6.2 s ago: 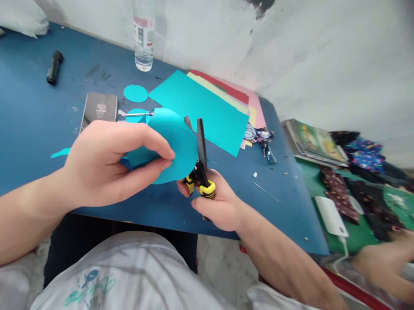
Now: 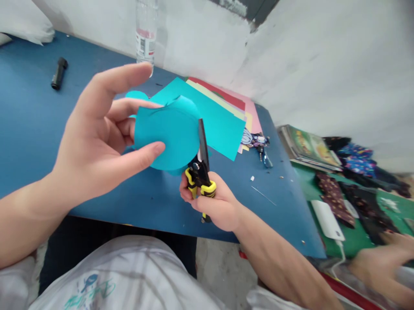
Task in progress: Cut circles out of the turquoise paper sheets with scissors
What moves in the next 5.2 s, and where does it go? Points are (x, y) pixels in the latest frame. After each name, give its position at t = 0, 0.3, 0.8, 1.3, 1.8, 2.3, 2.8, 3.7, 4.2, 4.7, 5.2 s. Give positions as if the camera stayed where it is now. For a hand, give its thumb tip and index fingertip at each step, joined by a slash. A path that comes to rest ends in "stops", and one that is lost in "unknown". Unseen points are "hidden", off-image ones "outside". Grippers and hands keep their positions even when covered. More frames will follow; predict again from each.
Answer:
yellow and black scissors: (201, 171) (202, 168) (202, 175) (200, 175) (201, 176) (201, 174) (201, 176) (202, 177) (204, 178) stops
large turquoise paper circle piece: (168, 134) (172, 134) (171, 137) (167, 145) (171, 152) (171, 153) (171, 155) stops
left hand: (237, 230)/(222, 155) (177, 160)/(178, 110) (164, 153)/(172, 148) (165, 155)/(175, 153) (153, 155)/(177, 159) (153, 158)/(177, 164) (151, 156)/(175, 163) (158, 154)/(175, 162) (148, 155)/(174, 164) (146, 156)/(173, 166) (145, 156)/(172, 167)
right hand: (189, 206)/(188, 194) (190, 206)/(189, 193) (195, 211)/(189, 196) (192, 210)/(181, 191) (190, 209)/(182, 191) (190, 208)/(182, 191) (191, 210)/(187, 195) (192, 212)/(191, 197) (193, 216)/(190, 198) (194, 218)/(192, 203) (195, 221)/(192, 207)

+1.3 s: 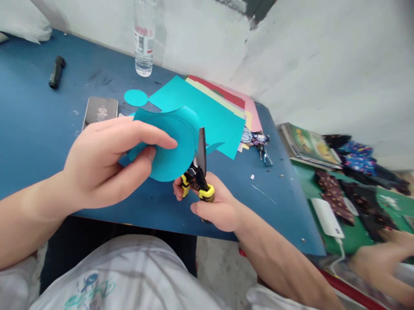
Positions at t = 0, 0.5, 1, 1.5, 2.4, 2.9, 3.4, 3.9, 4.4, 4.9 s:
yellow and black scissors: (199, 175) (200, 175) (201, 174) (201, 175) (202, 176) (204, 178) stops
large turquoise paper circle piece: (166, 145) (170, 152) (170, 153) (169, 154) (169, 156) (170, 156) stops
left hand: (164, 155)/(174, 153) (152, 155)/(176, 159) (151, 158)/(176, 164) (149, 156)/(174, 163) (156, 154)/(174, 162) (146, 155)/(173, 164) (145, 156)/(172, 166) (144, 156)/(171, 167) (148, 155)/(168, 167) (146, 155)/(167, 169)
right hand: (192, 209)/(181, 191) (190, 209)/(181, 191) (189, 208)/(182, 191) (190, 209)/(186, 195) (192, 212)/(190, 197) (193, 215)/(190, 198) (194, 218)/(192, 203) (195, 220)/(191, 206) (196, 226)/(178, 204) (190, 222)/(181, 202)

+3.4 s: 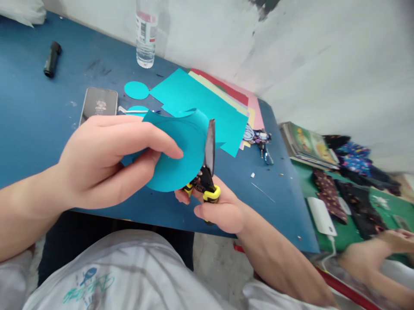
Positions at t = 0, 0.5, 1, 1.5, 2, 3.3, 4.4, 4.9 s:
large turquoise paper circle piece: (173, 152) (173, 152) (175, 154) (174, 154) (172, 156) (170, 158) stops
left hand: (147, 150)/(176, 162) (146, 150)/(174, 162) (150, 150)/(171, 163) (147, 149)/(170, 165) (147, 150)/(169, 167) (148, 156)/(172, 170) (146, 156)/(172, 170) (147, 154)/(168, 169)
right hand: (194, 214)/(193, 200) (195, 217)/(192, 203) (196, 223)/(179, 201) (191, 219)/(181, 199) (185, 212)/(183, 194) (189, 211)/(186, 196) (188, 213)/(186, 196) (189, 221)/(178, 193)

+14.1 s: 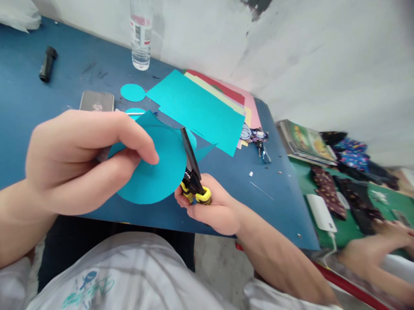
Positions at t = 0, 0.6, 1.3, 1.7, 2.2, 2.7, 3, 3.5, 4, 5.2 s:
large turquoise paper circle piece: (151, 162) (148, 160) (147, 160) (146, 160) (145, 160) (143, 162) (143, 163) (147, 145) (159, 146) (163, 153)
left hand: (127, 151)/(149, 164) (126, 145)/(146, 161) (128, 145)/(146, 160) (123, 147)/(145, 162) (124, 144)/(144, 160) (121, 143)/(142, 158) (126, 142)/(143, 157) (165, 142)/(140, 81) (176, 150)/(160, 108) (162, 144)/(164, 142)
right hand: (190, 217)/(190, 206) (189, 217)/(189, 206) (188, 218)/(190, 206) (187, 217)/(189, 204) (187, 216)/(189, 204) (191, 216)/(193, 205) (191, 216)/(192, 205) (189, 213)/(191, 202) (188, 218)/(185, 199) (182, 210)/(181, 195)

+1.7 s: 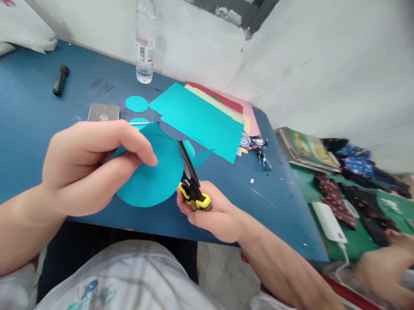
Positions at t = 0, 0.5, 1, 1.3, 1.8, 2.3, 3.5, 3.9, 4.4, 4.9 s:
yellow and black scissors: (191, 183) (192, 183) (193, 184) (193, 185) (196, 183) (197, 181) (197, 178) stops
large turquoise paper circle piece: (150, 167) (149, 167) (148, 169) (148, 170) (153, 154) (163, 154) (166, 161) (165, 158) stops
left hand: (130, 155)/(150, 168) (130, 152)/(149, 167) (128, 151)/(147, 165) (133, 150)/(148, 165) (168, 152)/(147, 100) (178, 158)/(163, 122) (165, 152)/(167, 150) (173, 172)/(183, 140) (173, 170)/(189, 154) (172, 174)/(188, 159)
right hand: (189, 224)/(191, 210) (189, 223)/(191, 210) (193, 223)/(195, 211) (193, 223)/(194, 211) (191, 219)/(193, 209) (190, 224)/(187, 205) (184, 216)/(183, 201) (183, 214)/(180, 197) (182, 210)/(180, 193) (182, 210)/(180, 194)

